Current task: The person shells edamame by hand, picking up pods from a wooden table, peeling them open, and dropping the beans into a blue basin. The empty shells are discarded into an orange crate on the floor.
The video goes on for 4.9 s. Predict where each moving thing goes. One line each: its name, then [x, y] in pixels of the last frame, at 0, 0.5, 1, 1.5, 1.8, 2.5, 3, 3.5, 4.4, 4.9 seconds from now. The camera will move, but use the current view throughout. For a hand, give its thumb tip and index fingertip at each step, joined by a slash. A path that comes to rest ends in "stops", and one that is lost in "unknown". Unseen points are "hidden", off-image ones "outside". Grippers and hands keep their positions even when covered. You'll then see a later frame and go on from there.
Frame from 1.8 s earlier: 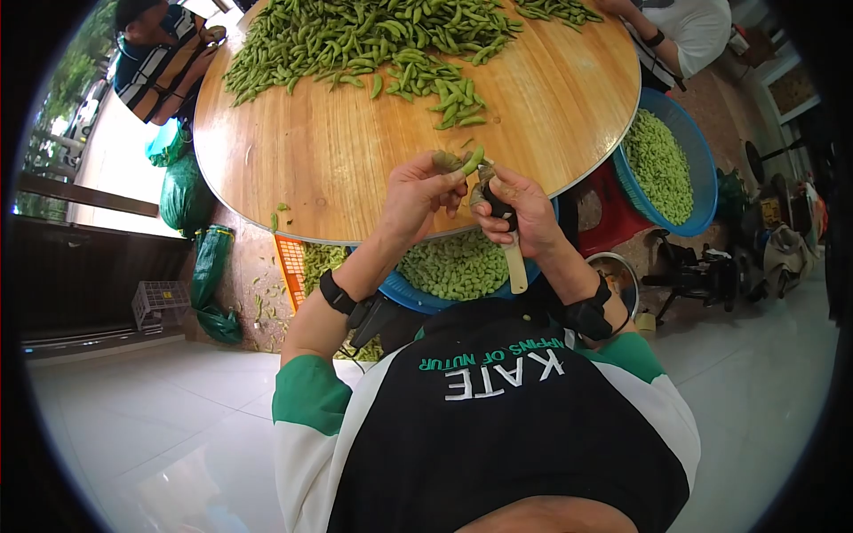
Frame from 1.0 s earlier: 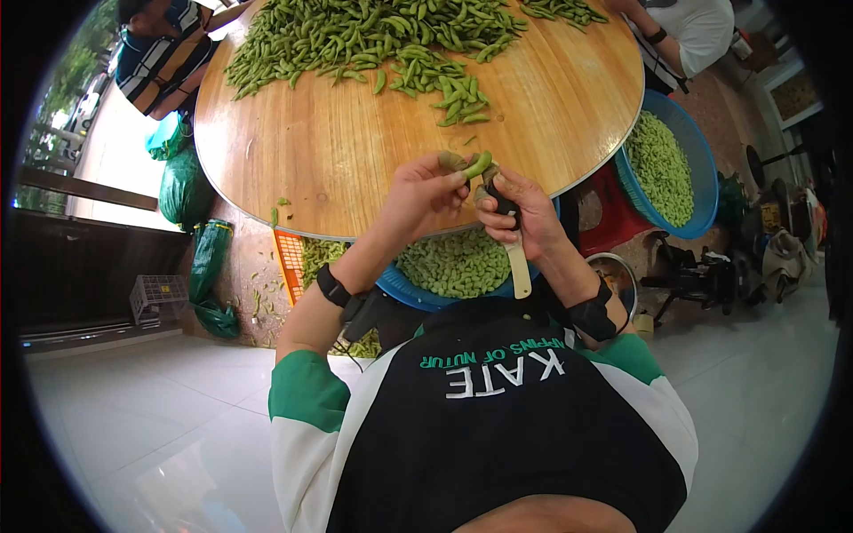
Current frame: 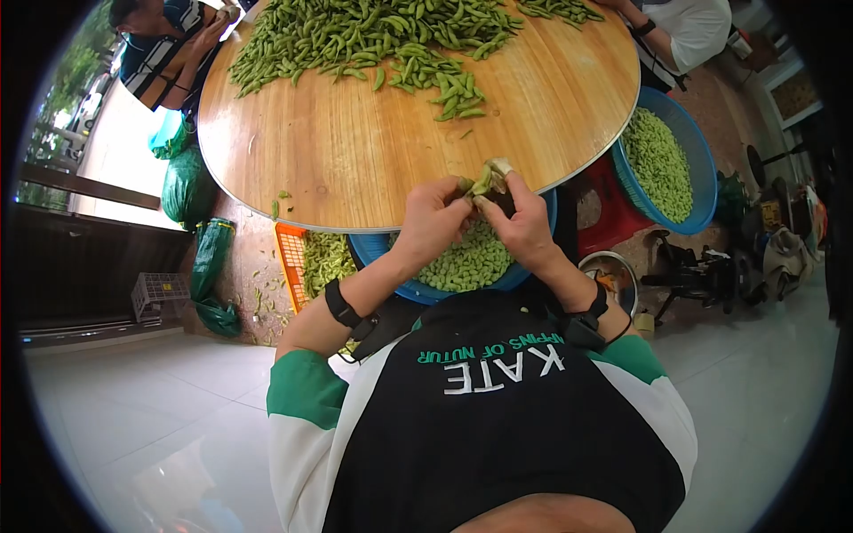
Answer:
small knife with cream handle: [504, 204] [501, 219] [510, 233] [522, 225] [525, 216] [539, 215] [535, 208] [527, 218] [506, 232] [504, 238]
green edamame pod: [480, 184] [484, 212] [440, 148] [488, 193] [463, 148] hidden hidden hidden hidden hidden
green edamame pod: hidden hidden hidden hidden hidden hidden hidden [491, 142] [465, 160] [468, 159]
left hand: [468, 201]/[477, 203] [473, 235]/[474, 227] [429, 155]/[433, 154] [474, 201]/[484, 199] [458, 131]/[463, 123] [325, 169]/[323, 161] [474, 117]/[466, 110] [483, 149]/[485, 157] [449, 161]/[460, 169] [461, 176]/[456, 170]
right hand: [485, 200]/[486, 174] [496, 222]/[493, 199] [501, 242]/[492, 231] [512, 239]/[501, 230] [510, 225]/[503, 216] [543, 158]/[532, 155] [533, 149]/[514, 144] [514, 161]/[494, 147] [488, 175]/[465, 167] [486, 170]/[469, 163]

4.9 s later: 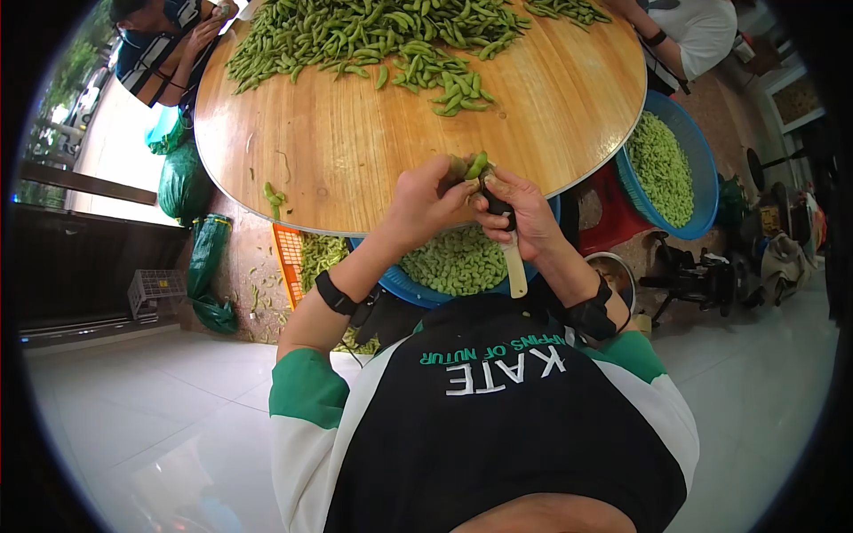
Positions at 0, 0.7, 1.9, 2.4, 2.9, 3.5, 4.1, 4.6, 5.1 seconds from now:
small knife with cream handle: [510, 247] [521, 235] [495, 243] [496, 249] [495, 261] [491, 266] [492, 256] [535, 234] [517, 223]
green edamame pod: [476, 165] [483, 188] [472, 247] [475, 255] [469, 267] [468, 262] hidden hidden hidden
left hand: [468, 183]/[462, 176] [474, 195]/[476, 204] [469, 250]/[465, 269] [474, 257]/[467, 264] [468, 267]/[464, 276] [460, 270]/[458, 273] [371, 224]/[372, 219] [449, 94]/[440, 87] [476, 154]/[479, 155]
right hand: [494, 177]/[476, 169] [499, 186]/[493, 181] [486, 257]/[488, 240] [485, 262]/[487, 248] [480, 276]/[478, 256] [476, 274]/[483, 264] [482, 268]/[481, 255] [521, 188]/[506, 173] [502, 172]/[482, 152]

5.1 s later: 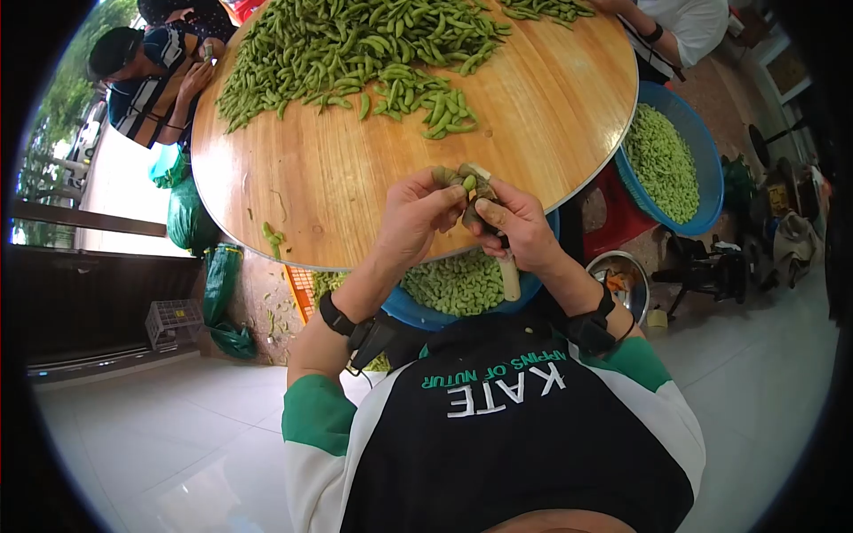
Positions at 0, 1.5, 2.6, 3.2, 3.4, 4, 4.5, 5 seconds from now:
small knife with cream handle: [504, 253] [513, 296] [512, 279] [513, 283] [512, 283] [493, 272] [525, 290] [523, 267]
green edamame pod: [468, 184] [466, 238] [471, 250] [472, 254] [474, 255] hidden hidden hidden
left hand: [457, 185]/[461, 186] [467, 250]/[467, 225] [463, 258]/[467, 262] [467, 263]/[466, 269] [465, 260]/[465, 268] [366, 290]/[351, 288] [447, 111]/[436, 104] [475, 188]/[478, 190]
right hand: [484, 203]/[463, 183] [487, 244]/[469, 237] [481, 254]/[472, 245] [482, 253]/[477, 251] [483, 254]/[476, 252] [477, 288]/[478, 278] [496, 256]/[487, 254] [511, 212]/[487, 193]

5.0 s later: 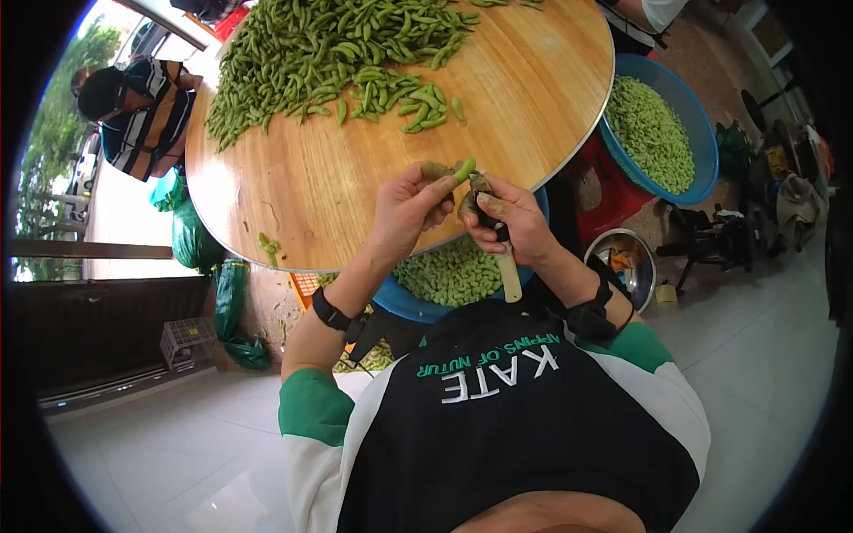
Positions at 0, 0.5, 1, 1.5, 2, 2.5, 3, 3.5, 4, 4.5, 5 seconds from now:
small knife with cream handle: [503, 251] [492, 264] [486, 270] [481, 271] [475, 222] [461, 252] [470, 259] [511, 228] [488, 248] [488, 262] [485, 265]
green edamame pod: [462, 172] [447, 189] [441, 193] [440, 189] [451, 216] [438, 262] hidden hidden hidden hidden hidden
green edamame pod: hidden hidden hidden hidden hidden hidden hidden [412, 121] [436, 175] [435, 201] [434, 187]
left hand: [447, 177]/[451, 179] [434, 204]/[439, 197] [423, 201]/[432, 198] [421, 201]/[433, 198] [441, 233]/[437, 235] [429, 274]/[426, 270] [366, 216]/[363, 216] [417, 131]/[412, 123] [427, 189]/[432, 188] [416, 206]/[421, 206] [431, 204]/[427, 192]
right hand: [484, 197]/[460, 181] [465, 213]/[441, 192] [467, 209]/[443, 199] [461, 211]/[443, 202] [455, 225]/[456, 188] [455, 252]/[449, 239] [461, 268]/[454, 256] [489, 183]/[471, 167] [462, 197]/[436, 178] [460, 213]/[433, 197] [459, 203]/[440, 192]

